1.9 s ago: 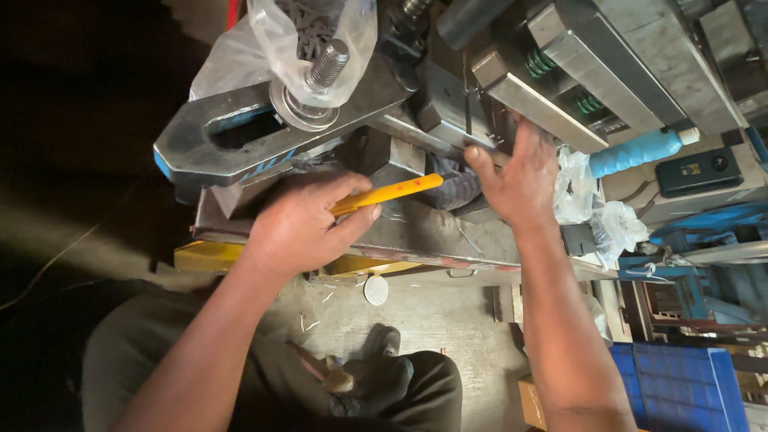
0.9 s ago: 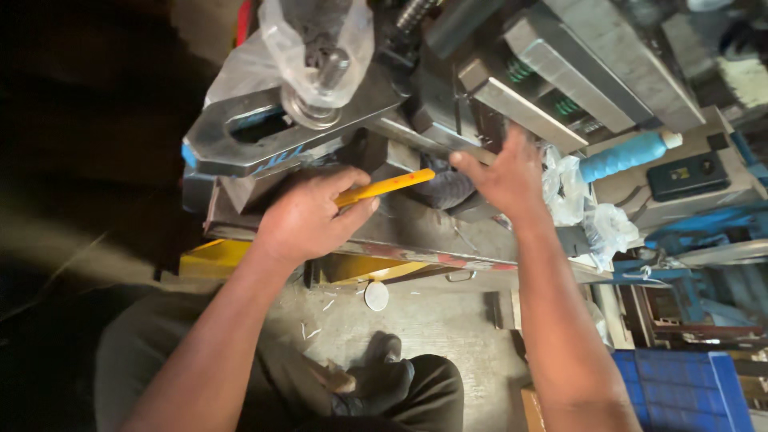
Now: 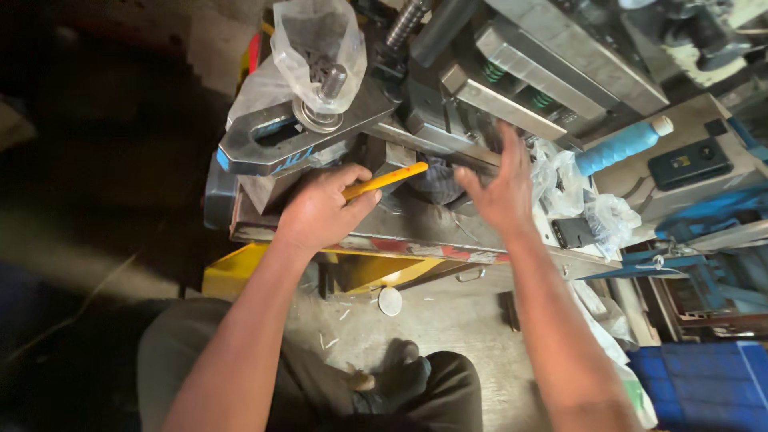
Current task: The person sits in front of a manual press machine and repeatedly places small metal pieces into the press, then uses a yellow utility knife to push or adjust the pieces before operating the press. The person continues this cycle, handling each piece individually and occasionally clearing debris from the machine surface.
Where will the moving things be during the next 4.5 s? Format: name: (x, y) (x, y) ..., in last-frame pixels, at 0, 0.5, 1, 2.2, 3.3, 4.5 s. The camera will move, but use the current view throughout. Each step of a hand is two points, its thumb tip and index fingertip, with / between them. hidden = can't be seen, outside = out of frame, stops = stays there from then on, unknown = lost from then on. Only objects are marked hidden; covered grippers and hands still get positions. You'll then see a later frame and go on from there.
yellow utility knife: (384, 180) (379, 185) (366, 190) (469, 141) (438, 126) (388, 186)
left hand: (378, 196)/(367, 177) (370, 200)/(357, 184) (356, 199)/(349, 193) (468, 146)/(460, 136) (446, 129)/(430, 122) (388, 203)/(377, 188)
right hand: (460, 174)/(505, 125) (488, 218)/(491, 209) (474, 227)/(475, 224) (470, 233)/(475, 232) (467, 236)/(473, 231) (488, 227)/(497, 216)

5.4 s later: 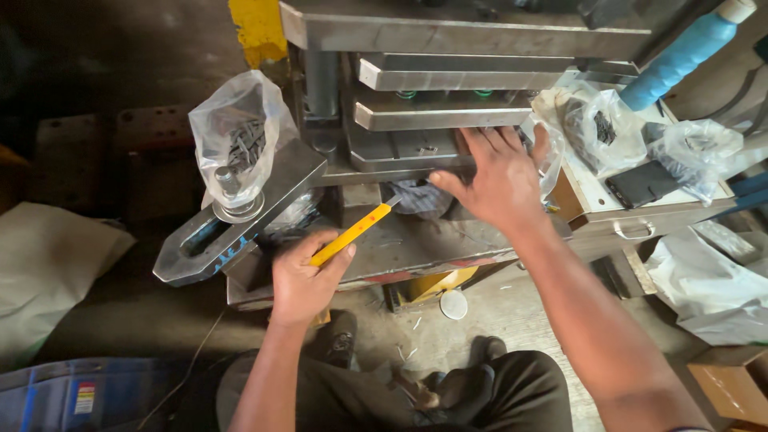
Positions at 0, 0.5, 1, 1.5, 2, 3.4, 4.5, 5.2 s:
yellow utility knife: (352, 234) (351, 234) (343, 237) (333, 235) (341, 234) (358, 230) (352, 233) (348, 235)
left hand: (351, 248)/(339, 239) (349, 249)/(339, 238) (342, 252)/(333, 243) (334, 250)/(323, 240) (342, 248)/(332, 239) (356, 246)/(346, 232) (350, 246)/(340, 237) (347, 248)/(335, 246)
right hand: (430, 179)/(463, 123) (453, 179)/(487, 130) (549, 163)/(557, 161) (542, 169)/(555, 151) (468, 171)/(461, 138) (437, 150)/(461, 108) (429, 166)/(452, 122) (500, 281)/(508, 263)

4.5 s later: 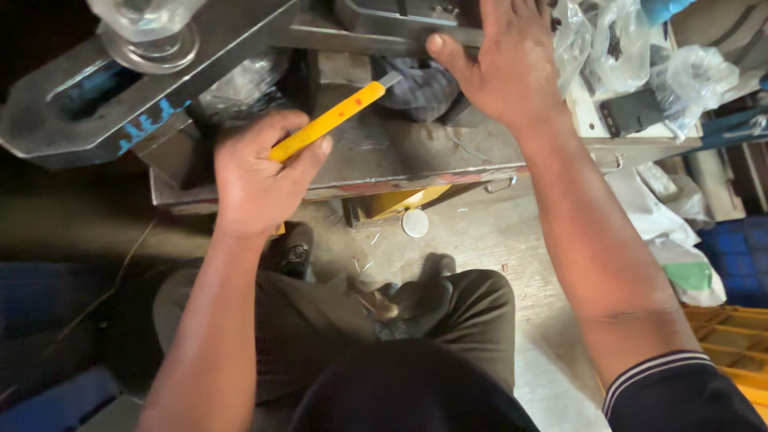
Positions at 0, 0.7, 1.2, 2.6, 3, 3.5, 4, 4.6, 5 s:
right hand: (433, 42)/outside (487, 197)/(499, 178) (479, 166)/(483, 157) outside (443, 10)/outside outside outside outside (450, 7)/outside

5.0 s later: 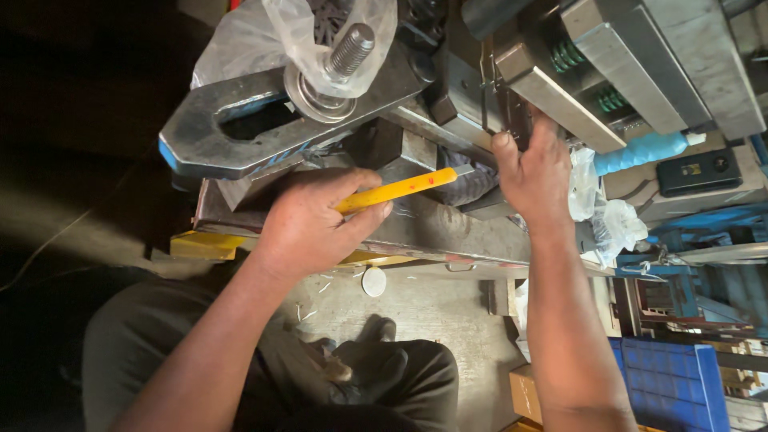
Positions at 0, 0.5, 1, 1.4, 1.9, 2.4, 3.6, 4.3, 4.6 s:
yellow utility knife: (396, 190) (395, 191) (396, 188) (388, 185) (437, 116) (451, 106) (456, 121) (381, 174) (386, 184)
left hand: (386, 210)/(379, 185) (387, 212)/(376, 184) (387, 210)/(377, 184) (379, 206)/(371, 184) (429, 128)/(415, 111) (451, 108)/(438, 95) (447, 134)/(444, 121) (367, 191)/(362, 181) (376, 199)/(367, 188)
right hand: (500, 134)/(531, 99) (497, 141)/(535, 101) (495, 140)/(534, 101) (483, 157)/(540, 111) (432, 148)/(475, 91) (435, 147)/(468, 114) (438, 144)/(478, 90) (451, 141)/(462, 103) (459, 134)/(470, 122)

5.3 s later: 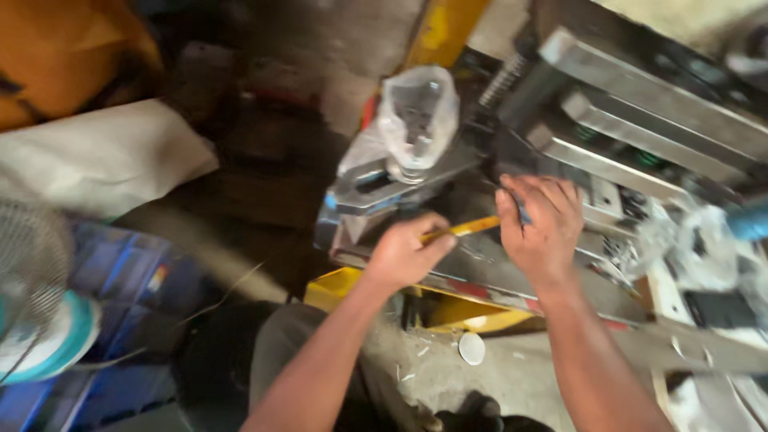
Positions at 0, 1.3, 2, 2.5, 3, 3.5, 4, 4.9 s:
small metal pin: hidden (536, 177) (551, 179) (523, 167) (525, 164) hidden hidden hidden
right hand: (500, 190)/(507, 174) (539, 184)/(547, 182) (546, 184)/(565, 171) (537, 180)/(542, 177) (526, 191)/(531, 177) (507, 203)/(539, 146) (511, 202)/(548, 142) (531, 276)/(537, 270)

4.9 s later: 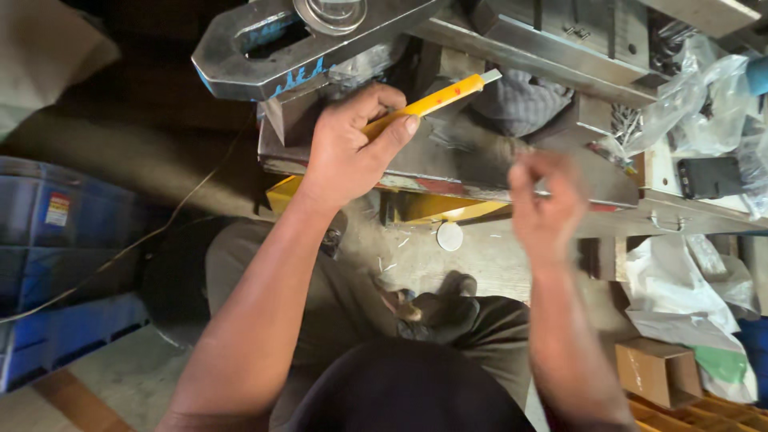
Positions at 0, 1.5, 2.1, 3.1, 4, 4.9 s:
right hand: (516, 160)/(524, 151) (398, 186)/(437, 133) (445, 190)/(460, 174) (580, 66)/(592, 57) (523, 20)/outside (518, 43)/outside

